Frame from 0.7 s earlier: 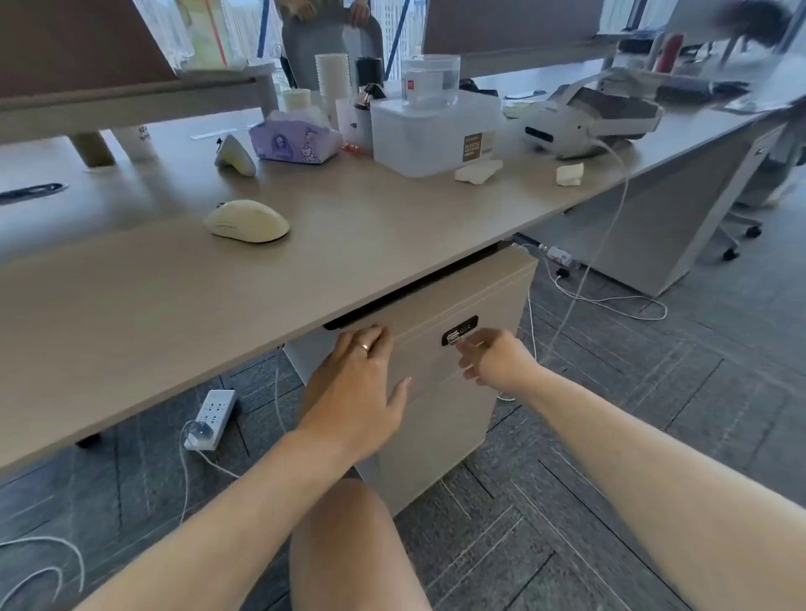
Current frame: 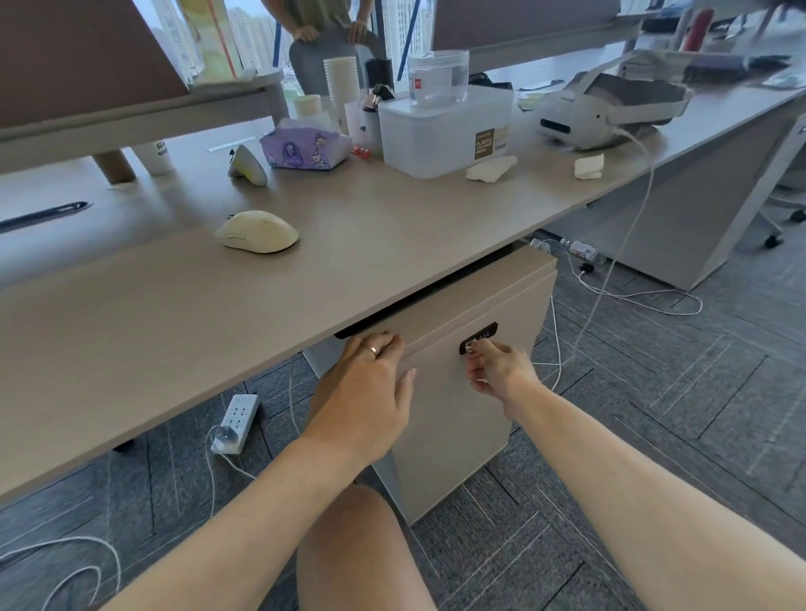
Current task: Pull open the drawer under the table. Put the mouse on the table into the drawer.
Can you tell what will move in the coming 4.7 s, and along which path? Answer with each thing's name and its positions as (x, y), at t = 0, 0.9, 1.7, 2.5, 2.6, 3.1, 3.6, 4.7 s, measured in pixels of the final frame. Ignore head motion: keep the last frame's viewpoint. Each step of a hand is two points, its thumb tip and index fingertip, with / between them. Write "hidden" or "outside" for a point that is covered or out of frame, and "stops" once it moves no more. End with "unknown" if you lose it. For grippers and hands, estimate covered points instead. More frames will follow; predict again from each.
wooden drawer with black lock: (461, 353) (547, 420) (547, 413) (547, 432) stops
cream wireless mouse: (257, 232) (257, 232) (257, 232) (257, 232) (257, 232) (239, 231) (304, 233) (513, 358)
left hand: (409, 361)/(400, 328) (476, 446)/(400, 331) (494, 436)/(434, 326) (199, 315)/(180, 279) (195, 315)/(178, 280) (208, 314)/(182, 274) (198, 315)/(182, 281) (465, 421)/(409, 322)
right hand: (475, 346)/(468, 354) (627, 473)/(608, 488) (678, 424)/(683, 454) (266, 265)/(278, 233) (246, 259)/(253, 221) (232, 247)/(222, 211) (299, 252)/(280, 223) (506, 385)/(491, 330)

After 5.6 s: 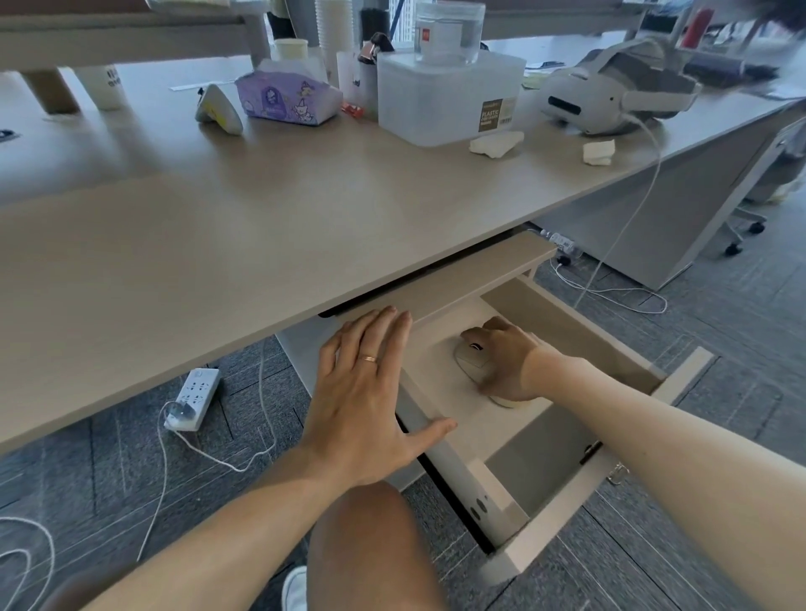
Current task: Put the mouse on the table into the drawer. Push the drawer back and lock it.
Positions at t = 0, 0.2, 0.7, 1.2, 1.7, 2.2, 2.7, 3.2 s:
wooden drawer with black lock: (554, 441) (554, 441) (554, 441) (535, 414) (492, 370) (452, 338) (444, 331) (442, 331)
cream wireless mouse: (482, 368) (484, 366) (503, 380) (503, 380) (503, 380) hidden hidden hidden
left hand: (458, 418)/(403, 316) (458, 419)/(405, 316) (463, 429)/(408, 305) (482, 451)/(408, 314) (472, 424)/(410, 312) (382, 370)/(401, 323) (368, 364)/(402, 321) (361, 368)/(403, 319)
right hand: (481, 384)/(463, 333) (487, 379)/(468, 335) (571, 427)/(579, 355) (577, 432)/(596, 413) (497, 357)/(523, 347) (462, 331)/(476, 312) (453, 335)/(456, 308) (451, 329)/(458, 312)

